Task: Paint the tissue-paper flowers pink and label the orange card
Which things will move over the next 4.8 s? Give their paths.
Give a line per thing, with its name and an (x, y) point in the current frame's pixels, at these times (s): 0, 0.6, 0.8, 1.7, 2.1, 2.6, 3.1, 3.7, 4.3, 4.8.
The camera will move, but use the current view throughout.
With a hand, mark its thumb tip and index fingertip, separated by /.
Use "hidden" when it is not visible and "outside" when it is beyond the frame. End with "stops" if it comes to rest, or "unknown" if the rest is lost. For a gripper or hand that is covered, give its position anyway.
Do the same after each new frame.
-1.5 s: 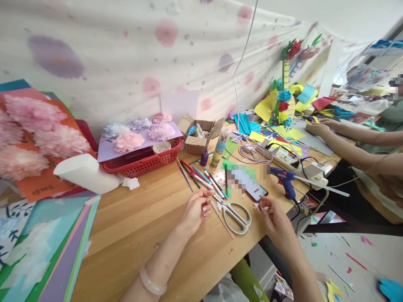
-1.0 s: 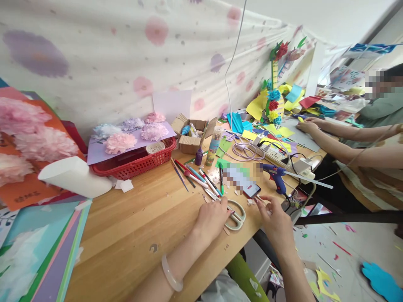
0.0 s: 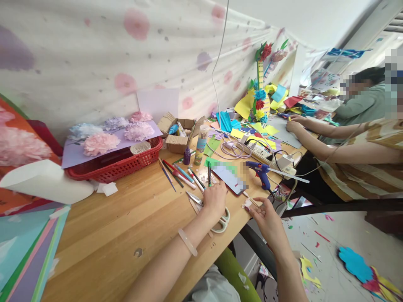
bunch of small paper scraps: (248, 203) (247, 204) (225, 210) (187, 218) (164, 232) (152, 246) (153, 245) (148, 232) hidden hidden
left hand: (227, 193)/(222, 188) (232, 193)/(229, 193) (221, 190)/(225, 198) (182, 197)/(179, 212) (162, 206)/(159, 222) (145, 219)/(148, 229) (144, 220)/(150, 231) (135, 213)/(145, 215) (173, 171)/(171, 172) (175, 162)/(172, 163)
right hand: (247, 205)/(252, 203) (248, 201)/(250, 212) (224, 206)/(231, 219) (209, 208)/(202, 205) (202, 204)/(203, 207) (200, 204)/(202, 203) (177, 214)/(181, 211) (146, 262)/(132, 262) (199, 217)/(188, 214) (200, 166)/(196, 166)

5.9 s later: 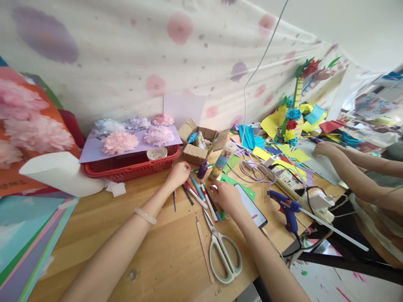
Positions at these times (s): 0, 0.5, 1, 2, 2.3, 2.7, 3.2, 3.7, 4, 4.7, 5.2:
bunch of small paper scraps: hidden hidden hidden (171, 253) (176, 246) (163, 253) (143, 265) (120, 278) (124, 276) outside outside
left hand: (193, 169)/(190, 168) (191, 176)/(188, 174) (196, 177)/(194, 175) unknown
right hand: (214, 187)/(213, 187) (218, 185)/(217, 187) (218, 187)/(215, 188) (175, 238)/(169, 241) (187, 240)/(177, 225) (192, 236)/(182, 235) (217, 204)/(213, 202) (229, 198)/(227, 200) (239, 215)/(234, 216) (236, 218)/(231, 218) outside

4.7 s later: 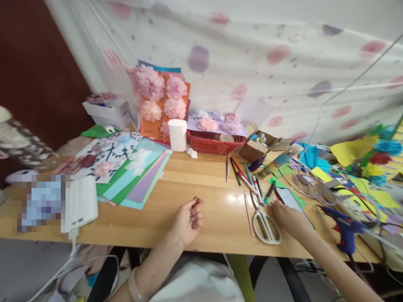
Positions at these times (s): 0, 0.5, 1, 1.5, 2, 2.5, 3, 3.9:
stack of colored paper sheets: (139, 172) (139, 172) (139, 172) (139, 172) (142, 164) (143, 163) (141, 170) (141, 170)
bunch of small paper scraps: (192, 217) (207, 220) (212, 213) (217, 206) (203, 205) (201, 201) (199, 198) hidden
left hand: (197, 194)/(197, 202) (211, 197)/(216, 202) (223, 197)/(220, 215) (186, 184)/(191, 181) (148, 182)/(154, 169) (156, 178)/(163, 173) (189, 189)/(192, 193) (182, 193)/(181, 199)
right hand: (282, 209)/(276, 209) (210, 227)/(210, 231) (214, 200)/(203, 202) (213, 192)/(215, 200) (197, 187)/(197, 198) (185, 191)/(185, 197) (197, 183)/(194, 187) (202, 194)/(208, 205)

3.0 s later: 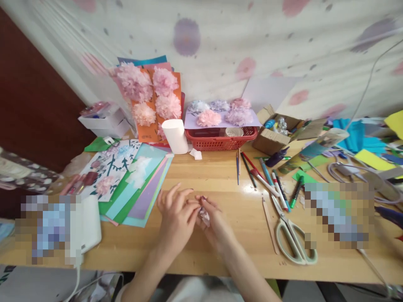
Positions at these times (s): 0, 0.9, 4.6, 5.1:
left hand: (192, 204)/(197, 207) (185, 211)/(184, 217) (219, 187)/(226, 184) (205, 176)/(194, 191)
right hand: (200, 197)/(198, 200) (206, 211)/(217, 222) (208, 202)/(213, 217) (188, 221)/(198, 236)

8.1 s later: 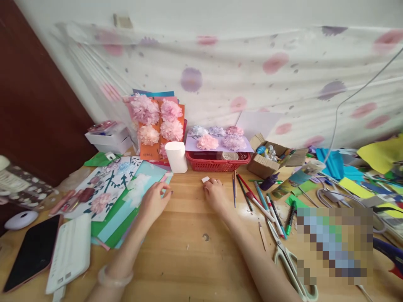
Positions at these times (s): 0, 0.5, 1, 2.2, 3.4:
stack of colored paper sheets: (132, 201) (139, 202) (138, 202) (142, 198) (146, 196)
left hand: (169, 191)/(169, 190) (136, 210)/(133, 197) (130, 214)/(136, 196) (145, 217)/(145, 196) (140, 210)/(141, 198)

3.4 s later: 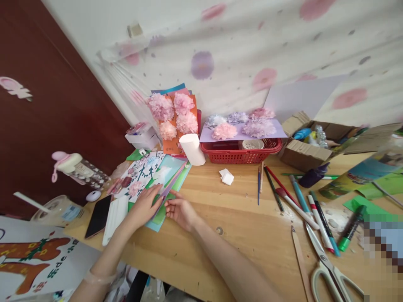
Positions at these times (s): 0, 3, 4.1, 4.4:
left hand: (160, 196)/(163, 187) (165, 198)/(167, 192) (159, 195)/(162, 197) (157, 192)/(158, 194)
right hand: (167, 202)/(167, 191) (175, 199)/(172, 191) (176, 197)/(174, 183) (176, 197)/(176, 184)

